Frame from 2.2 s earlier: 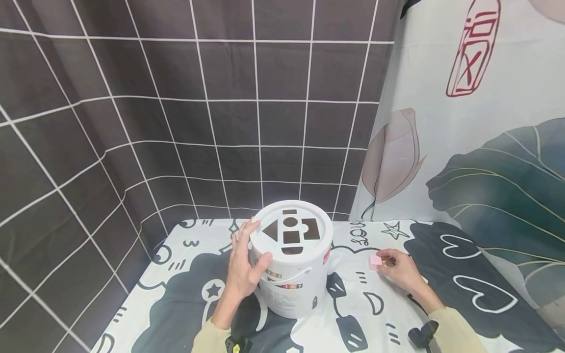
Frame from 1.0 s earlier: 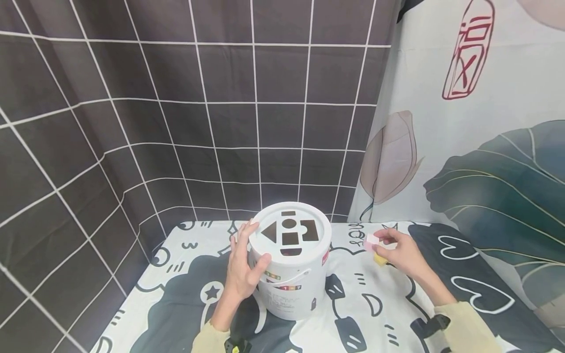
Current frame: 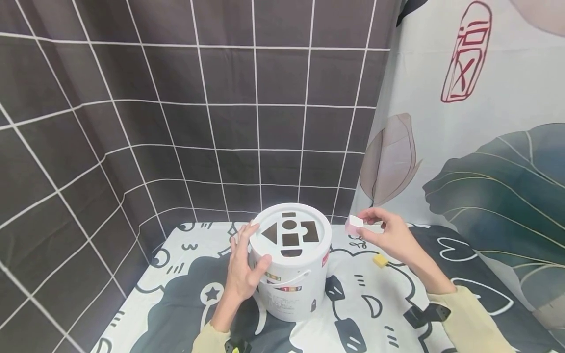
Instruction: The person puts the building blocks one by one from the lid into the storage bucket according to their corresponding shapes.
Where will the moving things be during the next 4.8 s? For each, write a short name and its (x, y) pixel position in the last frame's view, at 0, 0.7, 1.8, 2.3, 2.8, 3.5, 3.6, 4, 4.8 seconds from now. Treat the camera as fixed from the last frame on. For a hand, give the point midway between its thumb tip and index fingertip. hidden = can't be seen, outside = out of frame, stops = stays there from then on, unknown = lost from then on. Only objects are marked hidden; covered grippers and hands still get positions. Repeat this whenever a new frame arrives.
pink cube block: (354, 225) (325, 221) (294, 231) (291, 235) hidden hidden hidden hidden hidden
right hand: (363, 226) (333, 222) (302, 231) (299, 235) (334, 222) (381, 239) (383, 241) (389, 252) (391, 262)

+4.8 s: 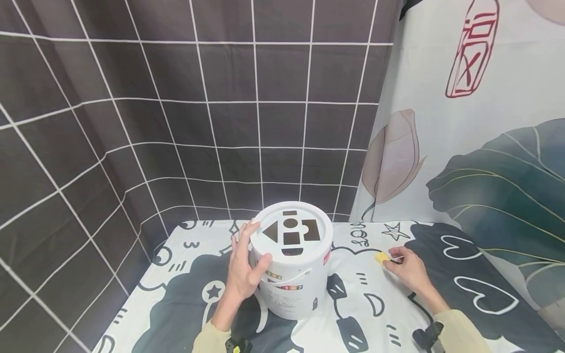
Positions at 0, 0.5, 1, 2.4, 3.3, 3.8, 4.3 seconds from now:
yellow cube block: (382, 259) (383, 258) (383, 258) (378, 240) (360, 224) (347, 218) (326, 220)
right hand: (393, 260) (392, 261) (393, 262) (388, 243) (371, 227) (359, 219) (336, 222)

